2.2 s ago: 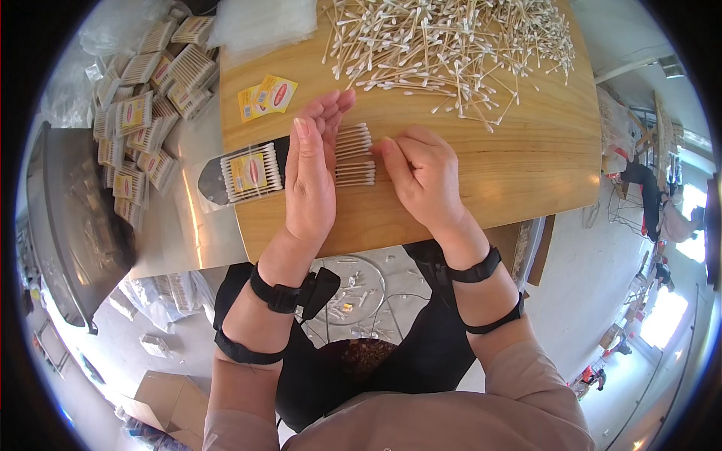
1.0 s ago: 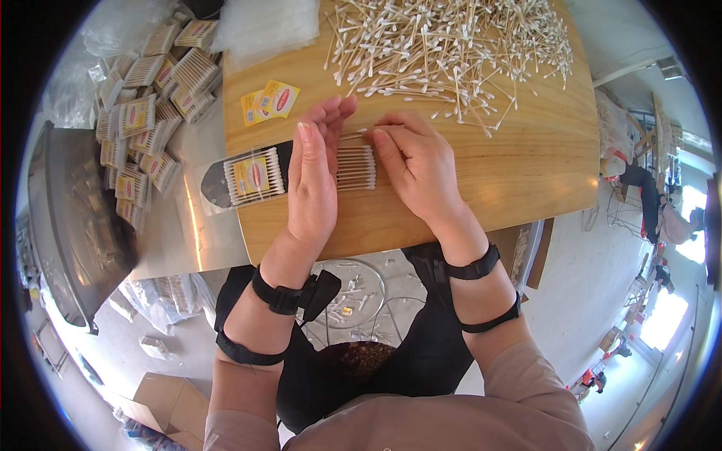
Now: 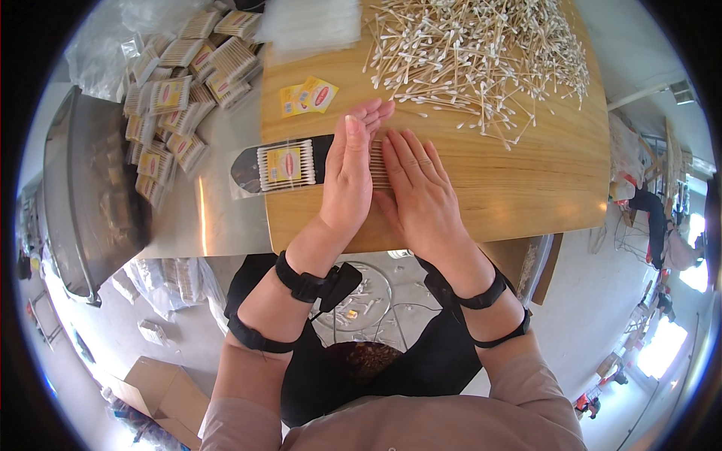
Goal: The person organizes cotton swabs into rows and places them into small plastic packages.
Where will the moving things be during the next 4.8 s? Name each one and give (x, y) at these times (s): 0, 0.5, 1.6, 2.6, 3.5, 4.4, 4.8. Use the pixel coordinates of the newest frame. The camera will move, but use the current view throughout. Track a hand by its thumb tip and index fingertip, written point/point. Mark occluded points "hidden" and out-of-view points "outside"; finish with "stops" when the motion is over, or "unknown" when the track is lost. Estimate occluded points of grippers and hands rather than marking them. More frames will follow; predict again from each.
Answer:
clear swab package with yellow label: (285, 165) (285, 165) (294, 162) (276, 164) (270, 165) (292, 161) (290, 162)
row of cotton swabs: (378, 165) hidden (344, 157) (364, 154) (341, 154) (347, 157) (329, 158)
left hand: (343, 118)/(379, 101) (407, 180)/(382, 124) (293, 151)/(278, 112) (208, 147)/(253, 99) (226, 153)/(256, 100) (291, 154)/(276, 111) (289, 153)/(274, 110)
right hand: (379, 192)/(387, 143) (388, 182)/(386, 140) (359, 177)/(363, 130) (305, 199)/(322, 142) (323, 188)/(347, 121) (355, 175)/(363, 125) (343, 178)/(344, 128)

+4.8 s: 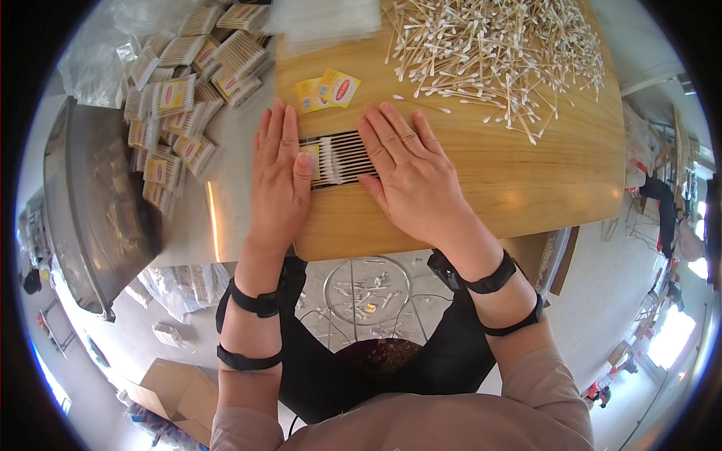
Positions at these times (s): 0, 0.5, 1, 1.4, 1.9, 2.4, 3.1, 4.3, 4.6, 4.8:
clear swab package with yellow label: (311, 162) (311, 162) (300, 165) (299, 166) (296, 167) (297, 165) (327, 159) (314, 164) stops
row of cotton swabs: (351, 156) (338, 157) (337, 159) (321, 163) (312, 164) (310, 162) hidden hidden hidden hidden
left hand: (308, 152)/(289, 106) (301, 149)/(289, 106) (210, 151)/(255, 106) (202, 153)/(253, 106) (193, 158)/(239, 111) (200, 153)/(250, 108) (291, 129)/(311, 103) (392, 137)/(397, 124) (390, 149)/(398, 140) (401, 147)/(403, 140)
right hand: (366, 176)/(366, 123) (346, 174)/(342, 122) (360, 137)/(350, 96) (346, 146)/(334, 102) (342, 145)/(329, 105) (336, 146)/(321, 112) (545, 130)/(545, 102) (452, 129)/(459, 121) (465, 126)/(467, 118) (464, 124)/(463, 114)

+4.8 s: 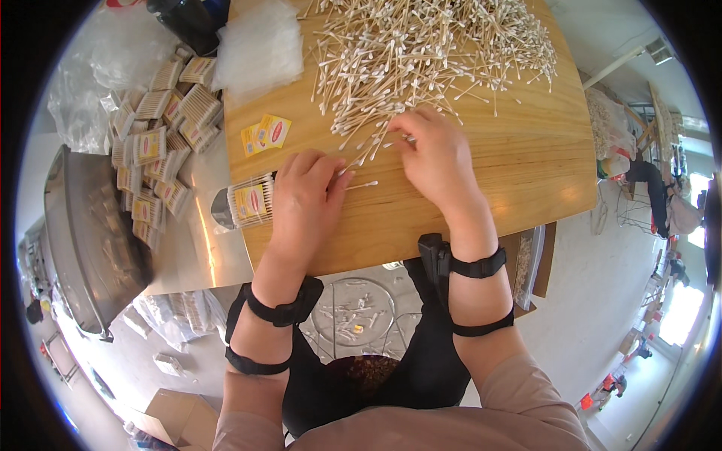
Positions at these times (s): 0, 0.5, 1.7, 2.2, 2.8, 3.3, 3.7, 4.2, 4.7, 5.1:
left hand: (339, 175)/(339, 167) (324, 175)/(323, 171) (340, 151)/(333, 146) (316, 171)/(311, 166) (321, 156)/(324, 142) (332, 159)/(324, 158) (322, 156)/(317, 148) (309, 159)/(319, 149) (300, 160)/(312, 138) (326, 156)/(328, 144)
right hand: (400, 143)/(396, 134) (397, 151)/(398, 144) (395, 150)/(398, 146) (392, 138)/(397, 135) (385, 129)/(383, 126) (370, 138)/(371, 130) (373, 134)/(374, 127) (356, 143)/(362, 137) (369, 146)/(371, 144) (363, 153)/(366, 151)

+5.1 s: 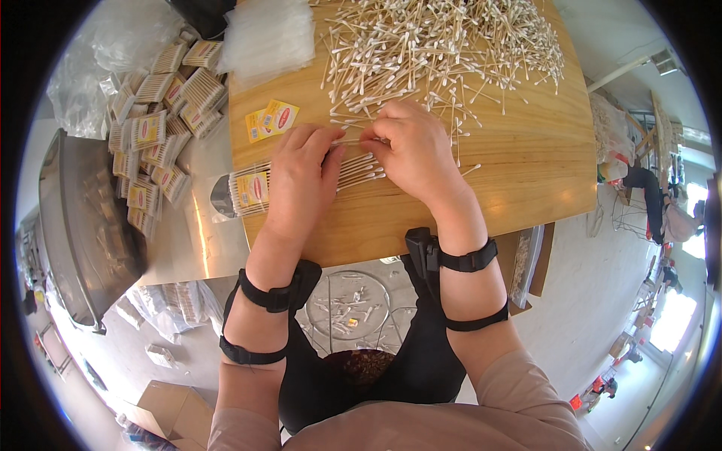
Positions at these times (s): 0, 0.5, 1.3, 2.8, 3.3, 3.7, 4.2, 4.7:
left hand: (334, 145)/(336, 133) (326, 152)/(331, 142) (332, 143)/(329, 134) (336, 140)/(334, 137) (340, 149)/(338, 146) (331, 128)/(332, 120) (285, 139)/(309, 112) (293, 136)/(315, 114)
right hand: (371, 143)/(374, 142) (396, 131)/(396, 124) (390, 134)/(391, 135) (443, 132)/(444, 130) (420, 124)/(421, 121) (379, 141)/(384, 138) (391, 155)/(395, 150) (386, 159)/(388, 157)

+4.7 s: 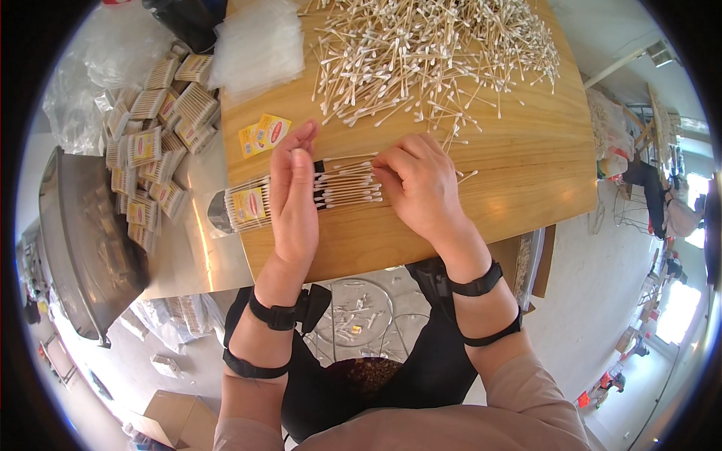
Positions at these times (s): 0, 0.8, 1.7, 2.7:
left hand: (286, 151)/(308, 127) (320, 176)/(331, 139) (303, 161)/(306, 126) (303, 167)/(323, 125)
right hand: (382, 169)/(383, 167) (349, 190)/(348, 151) (407, 145)/(384, 122) (400, 151)/(386, 179)

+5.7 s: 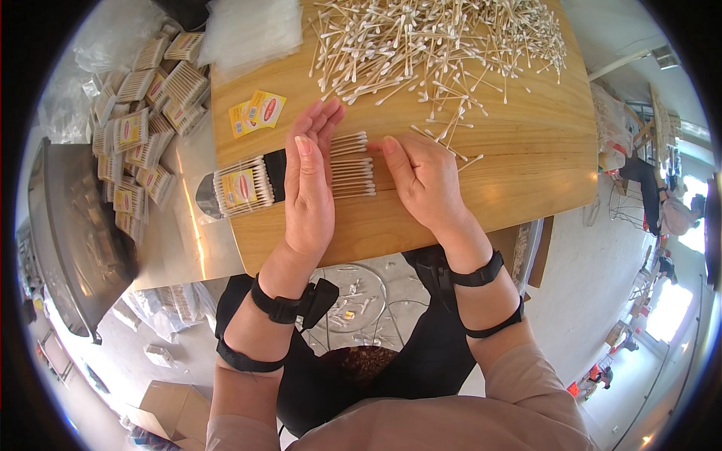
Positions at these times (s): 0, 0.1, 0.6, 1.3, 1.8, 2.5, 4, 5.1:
row of cotton swabs: (349, 167) (349, 167) (350, 170) (343, 172) (324, 163) (334, 160) (334, 160) (326, 160)
right hand: (381, 142)/(381, 155) (381, 141)/(380, 155) (371, 143)/(372, 146) (352, 192)/(369, 131) (327, 179)/(343, 120) (382, 168)/(369, 166) (382, 163)/(367, 152) (342, 182)/(343, 131)

